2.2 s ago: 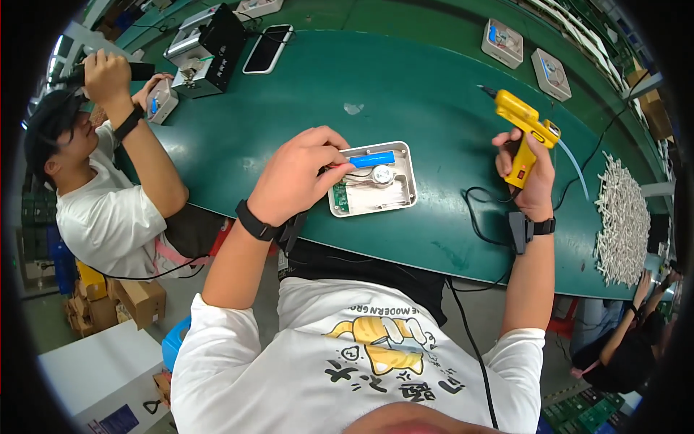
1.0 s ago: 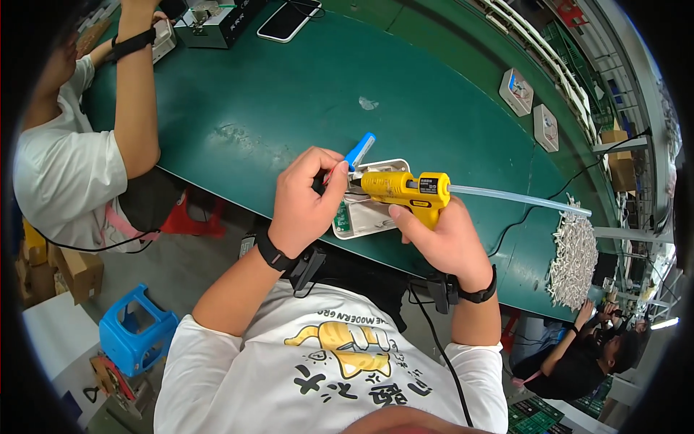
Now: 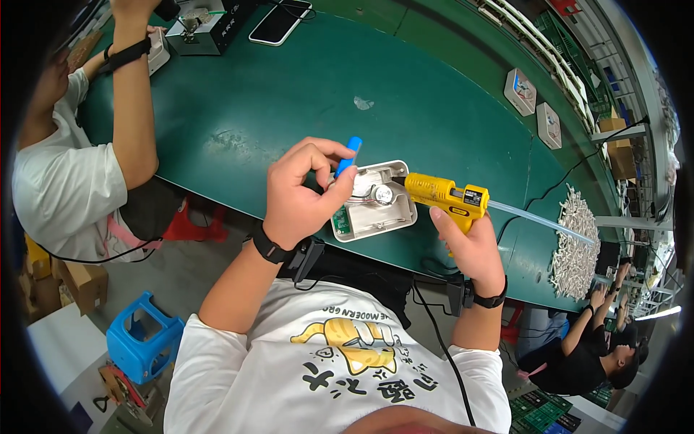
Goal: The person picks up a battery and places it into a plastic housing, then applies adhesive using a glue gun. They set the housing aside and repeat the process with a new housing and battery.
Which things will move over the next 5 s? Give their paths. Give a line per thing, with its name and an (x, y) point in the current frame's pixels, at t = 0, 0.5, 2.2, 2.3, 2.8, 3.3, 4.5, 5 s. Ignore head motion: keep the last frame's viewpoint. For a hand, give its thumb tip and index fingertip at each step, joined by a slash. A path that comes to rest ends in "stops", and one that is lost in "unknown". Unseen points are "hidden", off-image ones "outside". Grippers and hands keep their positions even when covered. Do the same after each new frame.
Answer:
yellow hot glue gun: (447, 195) (457, 196) (426, 209) (413, 205) (411, 192) (524, 139) (503, 140) (513, 139)
white plastic housing: (372, 201) (372, 201) (370, 203) (369, 202) (367, 202) (408, 170) (492, 53) (492, 53)
blue cylindrical battery: (348, 156) (382, 177) (368, 178) (366, 178) (353, 182) (408, 151) (487, 43) (487, 43)
white plastic housing: outside outside outside outside outside outside (395, 7) (366, 170)
left hand: (345, 170)/(328, 178) (365, 189)/(368, 184) (345, 187)/(367, 169) (338, 190)/(367, 162) (335, 191)/(364, 165) (362, 154)/(380, 140) (363, 15)/(356, 6) (340, 203)/(339, 196)
right hand: (433, 210)/(433, 202) (443, 212)/(439, 205) (415, 233)/(417, 215) (397, 234)/(401, 216) (396, 223)/(399, 210) (516, 155)/(502, 149) (497, 146)/(487, 141) (506, 147)/(496, 141)

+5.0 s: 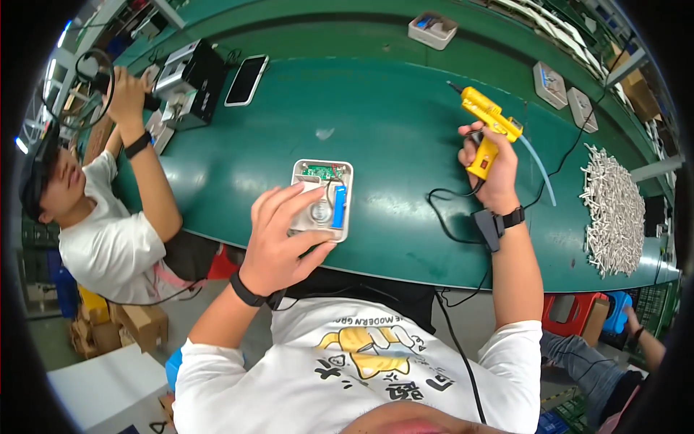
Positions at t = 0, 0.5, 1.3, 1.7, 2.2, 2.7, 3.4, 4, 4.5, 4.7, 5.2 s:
yellow hot glue gun: (491, 117) (487, 119) (425, 161) (408, 216) (340, 219) (397, 215) (410, 212) (427, 185) (432, 193) stops
white plastic housing: (321, 201) (317, 231) (322, 233) (330, 234) (330, 234) (330, 234) (330, 234) (361, 211) (359, 215) stops
blue cylindrical battery: (338, 206) (323, 218) (306, 222) (302, 227) (281, 193) (284, 199) (292, 210) (347, 196) (344, 198) (345, 198) (339, 199)
left hand: (318, 233)/(314, 227) (309, 208)/(307, 201) (307, 222)/(300, 217) (304, 225)/(295, 223) (294, 213)/(287, 213) (301, 218)/(290, 218) (307, 215)/(302, 206) (341, 192)/(346, 188) (335, 196)/(347, 192) (334, 196)/(345, 190) (331, 200)/(343, 190)
right hand: (487, 129)/(474, 126) (486, 129)/(472, 126) (426, 191)/(417, 187) (403, 244)/(399, 232) (338, 246)/(340, 227) (385, 241)/(388, 228) (401, 235)/(402, 223) (424, 213)/(422, 202) (428, 217)/(429, 209) (424, 216)/(426, 212) (418, 214)/(419, 210)

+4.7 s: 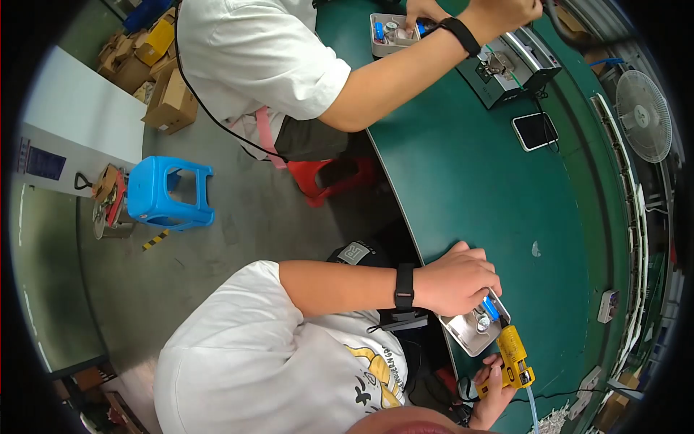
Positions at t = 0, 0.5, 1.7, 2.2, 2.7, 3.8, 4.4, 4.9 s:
yellow hot glue gun: (514, 358) (514, 357) (499, 362) (503, 354) (493, 351) (568, 349) stops
white plastic housing: (475, 320) (476, 321) (506, 322) (517, 322) (516, 340) (601, 300) (645, 283) (645, 283)
blue cylindrical battery: (490, 308) (503, 320) (542, 316) (538, 313) (534, 331) (612, 298) (650, 277) (650, 277)
left hand: (482, 292)/(491, 297) (477, 291)/(489, 294) (472, 288)/(489, 287) (464, 291)/(493, 288) (454, 296)/(487, 293) (549, 233)/(557, 223) (547, 276)/(539, 271) (544, 277)/(539, 271)
right hand: (497, 367)/(496, 361) (497, 362)/(494, 355) (485, 365)/(484, 357) (486, 361)/(490, 349) (474, 357)/(476, 346) (563, 363)/(552, 352) (563, 355)/(559, 344) (565, 354)/(561, 343)

